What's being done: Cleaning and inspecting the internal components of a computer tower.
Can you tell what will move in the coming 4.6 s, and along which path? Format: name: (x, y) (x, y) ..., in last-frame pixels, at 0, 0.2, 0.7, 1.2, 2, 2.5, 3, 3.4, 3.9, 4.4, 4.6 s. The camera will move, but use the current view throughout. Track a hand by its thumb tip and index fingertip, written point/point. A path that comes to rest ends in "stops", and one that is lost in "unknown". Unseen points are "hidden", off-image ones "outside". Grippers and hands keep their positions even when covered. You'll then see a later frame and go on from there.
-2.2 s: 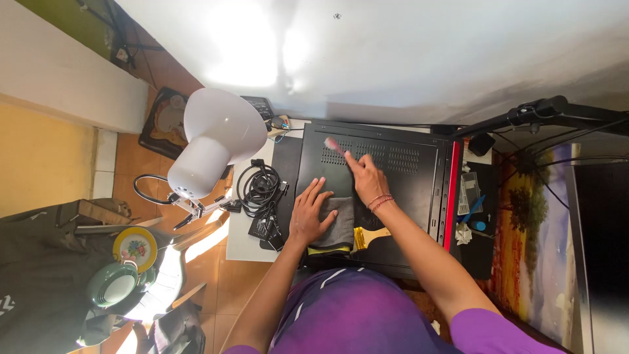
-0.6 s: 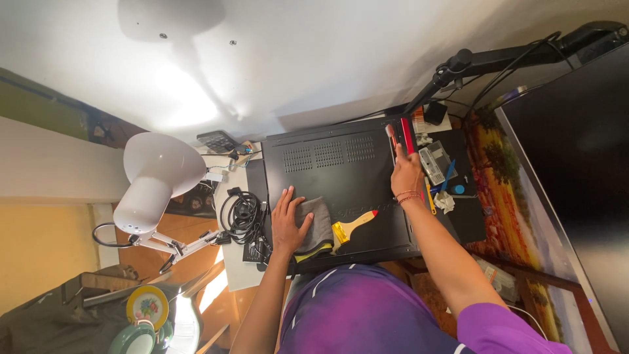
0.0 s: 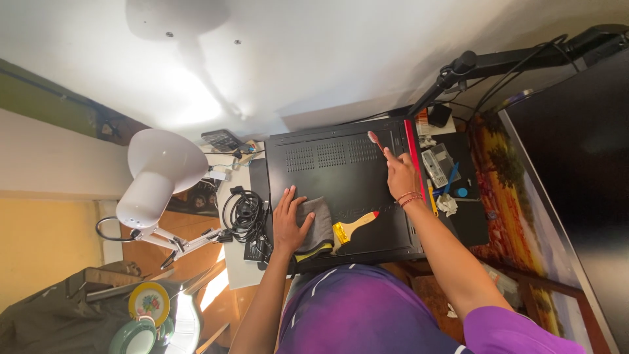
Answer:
pink toothbrush: (380, 147) (410, 150) (441, 208) hidden hidden hidden hidden hidden hidden hidden hidden
yellow paintbrush with red tip: (351, 227) (351, 227) (351, 227) (351, 227) (399, 165) (341, 161) (306, 139) (289, 158) (295, 151) (293, 141) (294, 161)
gray and yellow cloth: (314, 228) (315, 228) (319, 219) (325, 218) stops
left hand: (312, 214)/(304, 199) (313, 213)/(304, 202) (319, 203)/(310, 197) (327, 200)/(323, 192) (305, 211)/(296, 192) (303, 213)/(296, 190) (297, 218)/(291, 193) stops
right hand: (389, 163)/(385, 150) (411, 168)/(414, 153) (441, 212)/(444, 210) (436, 193)/(436, 189) (400, 156)/(399, 156) (315, 167)/(323, 166) (288, 124)/(294, 133) (267, 141)/(276, 148) (282, 136)/(283, 143) (281, 137)/(280, 133) (284, 152)/(283, 154)

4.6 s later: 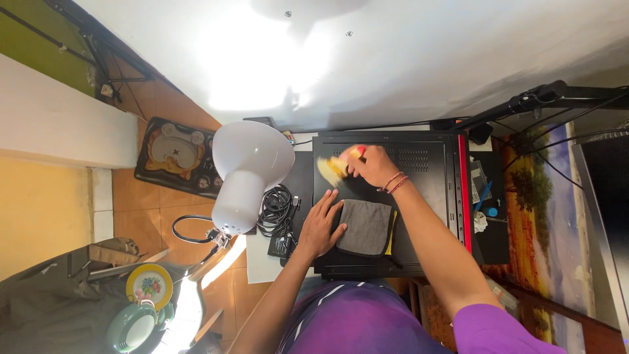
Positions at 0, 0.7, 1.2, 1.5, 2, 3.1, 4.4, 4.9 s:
yellow paintbrush with red tip: (342, 163) (376, 144) (403, 136) (404, 162) (444, 150) (460, 167) (471, 151) (481, 167)
left hand: (345, 225)/(342, 202) (344, 225)/(342, 202) (349, 225)/(346, 202) (353, 224)/(354, 193) (404, 234)/(409, 209) (406, 228)/(410, 206) stops
right hand: (349, 157)/(344, 158) (379, 137)/(389, 144) (405, 134)/(404, 132) (408, 154)/(407, 155) (450, 144)/(447, 143) (463, 160)/(462, 165) (482, 145)/(471, 145) (484, 159)/(491, 170)

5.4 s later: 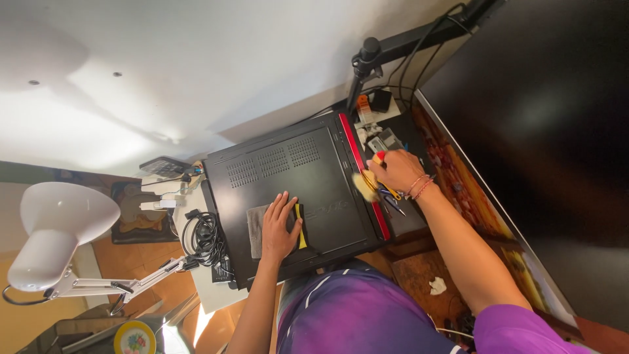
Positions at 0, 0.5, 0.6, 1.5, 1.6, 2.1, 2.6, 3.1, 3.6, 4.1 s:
yellow paintbrush with red tip: (372, 175) (396, 173) (392, 179) (394, 192) stops
gray and yellow cloth: (275, 229) (280, 227) (283, 226) (342, 196) (335, 199) (353, 197) (280, 218) (271, 272) (332, 197) (308, 247)
left hand: (300, 219)/(295, 198) (301, 212)/(302, 194) (305, 210)/(307, 195) (326, 187)/(327, 184) (325, 188)/(326, 183) (227, 223)/(210, 210) (220, 225)/(218, 208) (210, 221)/(217, 205) (240, 237)/(225, 212) (259, 246)/(255, 219)
right hand: (370, 164)/(385, 173) (407, 175)/(402, 171) (402, 180)/(398, 179) (339, 216)/(343, 176) (333, 216)/(330, 177) (348, 214)/(348, 186) (265, 237)/(267, 210) (273, 268)/(266, 267) (330, 203)/(331, 197) (311, 247)/(303, 240)

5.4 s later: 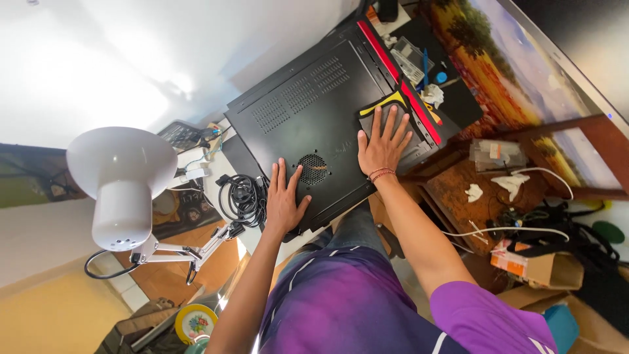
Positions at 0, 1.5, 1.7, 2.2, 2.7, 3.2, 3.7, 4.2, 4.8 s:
gray and yellow cloth: (381, 116) (253, 141) (233, 110) (227, 124) (239, 74) (298, 40) (293, 92) (323, 22) (346, 40)
left hand: (308, 198)/(299, 166) (306, 203)/(252, 175) (304, 205)/(250, 176) (300, 206)/(248, 176) (302, 205)/(251, 176) (303, 204)/(251, 173) stops
right hand: (362, 132)/(379, 107) (287, 152)/(258, 158) (266, 122)/(236, 123) (262, 138)/(234, 136) (272, 98)/(250, 87) (323, 74)/(299, 60) (322, 117)/(295, 110) (343, 66)/(326, 39) (359, 79)/(344, 53)

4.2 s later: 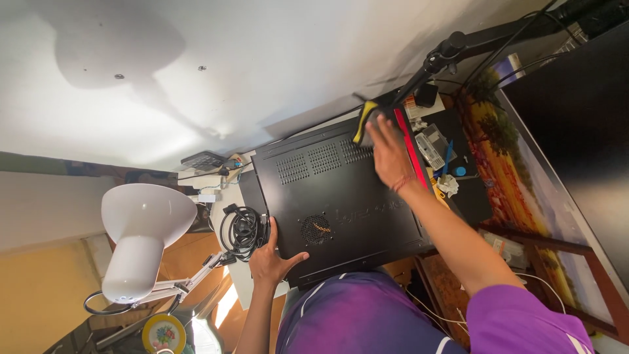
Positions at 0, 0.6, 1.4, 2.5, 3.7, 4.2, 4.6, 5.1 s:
gray and yellow cloth: (371, 123) (382, 137) (382, 208) (379, 236) (431, 182) stops
black computer side panel: (333, 197) (333, 197) (333, 197) (333, 197) (335, 205) (336, 211) (333, 208) (337, 204)
left hand: (309, 258)/(269, 218) (311, 258)/(271, 217) (310, 261)/(272, 218) (304, 259)/(267, 219) (269, 223)/(269, 226) (260, 225)/(266, 228) (254, 221)/(263, 224) (248, 216)/(256, 220)
right hand: (377, 148)/(368, 123) (388, 162)/(381, 137) (394, 228)/(374, 210) (386, 259)/(373, 239) (396, 209)/(395, 194) (413, 208)/(412, 190) (416, 216)/(415, 193) (442, 205)/(439, 189)

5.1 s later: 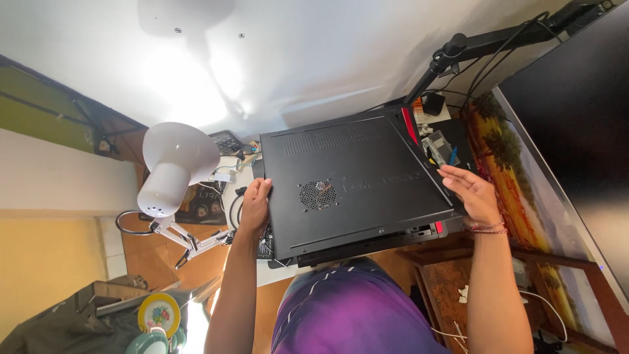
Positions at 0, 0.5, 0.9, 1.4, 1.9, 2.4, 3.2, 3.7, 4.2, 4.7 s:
black computer side panel: (349, 177) (335, 159) (333, 141) (334, 129) (320, 128) (313, 127) (320, 101) (325, 88) (328, 75) (332, 77)
left hand: (267, 181)/(273, 186) (258, 163)/(257, 172) (269, 158)/(272, 159) (293, 135)/(288, 141) (305, 126)/(293, 138) (315, 117)/(304, 126) (253, 121)/(241, 120) (251, 101)/(247, 103) (247, 81)/(244, 88) (253, 84)/(252, 93)
right hand: (446, 181)/(444, 168) (456, 144)/(439, 141) (451, 107)/(437, 107) (414, 101)/(416, 90) (378, 129)/(377, 103) (368, 122)/(369, 116) (370, 81)/(378, 79) (379, 57)/(389, 60) (384, 38)/(390, 43) (386, 44)/(399, 45)

